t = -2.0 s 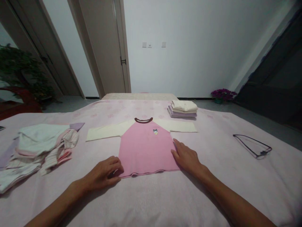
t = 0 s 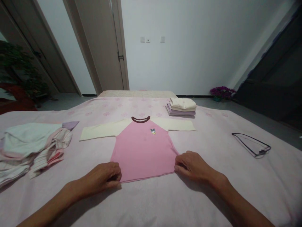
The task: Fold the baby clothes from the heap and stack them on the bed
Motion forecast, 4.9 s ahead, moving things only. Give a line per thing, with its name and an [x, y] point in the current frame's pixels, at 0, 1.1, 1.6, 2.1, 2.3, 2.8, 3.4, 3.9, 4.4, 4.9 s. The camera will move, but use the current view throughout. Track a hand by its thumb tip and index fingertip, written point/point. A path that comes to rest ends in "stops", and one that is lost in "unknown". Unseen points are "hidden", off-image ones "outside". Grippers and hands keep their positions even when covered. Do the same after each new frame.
left hand: [121, 182]/[115, 183] [132, 127]/[131, 123] [108, 126]/[108, 121] [92, 125]/[91, 125] [90, 125]/[89, 128] [87, 125]/[86, 127] [126, 128]/[125, 122] stops
right hand: [176, 164]/[181, 169] [150, 129]/[151, 124] [152, 127]/[154, 121] [152, 127]/[155, 121] [152, 127]/[155, 122] [153, 127]/[155, 122] [152, 127]/[155, 122] [172, 124]/[174, 120] [178, 122]/[181, 118] [147, 123]/[150, 117]

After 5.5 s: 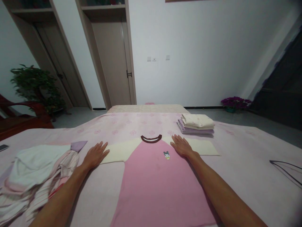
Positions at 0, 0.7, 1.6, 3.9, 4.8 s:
pink baby shirt with cream sleeves: [153, 173] [154, 174] [154, 177] [161, 176] [159, 175]
left hand: [109, 152]/[109, 146] [96, 150]/[92, 150] [125, 175]/[122, 178] unknown
right hand: [172, 143]/[173, 137] [199, 144]/[201, 139] [144, 156]/[143, 153] [154, 193]/[152, 194] [153, 199]/[150, 198]

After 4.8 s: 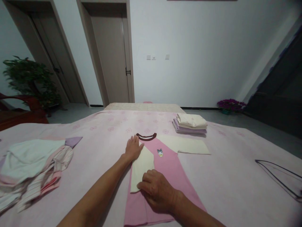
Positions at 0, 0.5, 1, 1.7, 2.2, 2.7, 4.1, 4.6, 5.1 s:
right hand: [144, 192]/[141, 191] [138, 218]/[129, 188] [169, 184]/[162, 175] unknown

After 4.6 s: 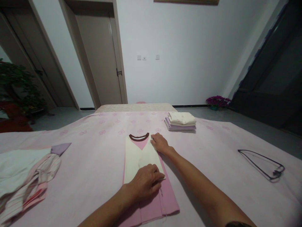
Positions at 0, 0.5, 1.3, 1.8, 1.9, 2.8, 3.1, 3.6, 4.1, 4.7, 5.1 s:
left hand: [159, 184]/[162, 182] [147, 186]/[153, 180] [143, 211]/[149, 183] [144, 209]/[150, 184] [142, 204]/[150, 183] [141, 205]/[151, 182] [142, 210]/[150, 181] [142, 206]/[150, 182] [139, 194]/[147, 181] stops
right hand: [152, 141]/[151, 138] [153, 153]/[152, 144] [151, 179]/[146, 165] [150, 182]/[144, 170] [151, 181]/[145, 170] [153, 175]/[147, 162] [153, 179]/[148, 165] stops

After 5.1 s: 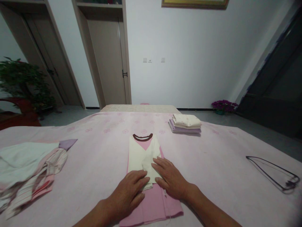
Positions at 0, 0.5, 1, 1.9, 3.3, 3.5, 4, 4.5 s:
left hand: [142, 194]/[151, 180] [142, 194]/[151, 180] [143, 194]/[151, 180] [142, 194]/[151, 180] [130, 172]/[134, 171] [126, 175]/[131, 175] [124, 188]/[130, 184] [125, 183]/[131, 185]
right hand: [157, 180]/[152, 165] [157, 180]/[152, 166] [157, 180]/[152, 165] [157, 180]/[152, 166] [168, 165]/[163, 164] [172, 169]/[163, 164] [167, 177]/[161, 174] [168, 177]/[158, 174]

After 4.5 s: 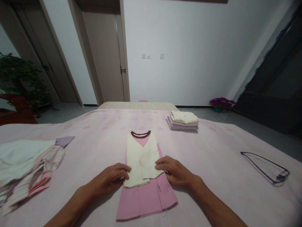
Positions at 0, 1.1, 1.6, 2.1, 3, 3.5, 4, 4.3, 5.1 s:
pink baby shirt with cream sleeves: [144, 170] [143, 151] stops
left hand: [123, 179]/[128, 180] [131, 154]/[132, 159] [128, 153]/[128, 148] [127, 148]/[128, 144] [129, 148]/[129, 145] [129, 149]/[130, 148] [129, 147]/[130, 148] [129, 146]/[128, 145] [128, 148]/[128, 146]
right hand: [165, 173]/[155, 170] [158, 153]/[155, 153] [161, 153]/[160, 143] unknown

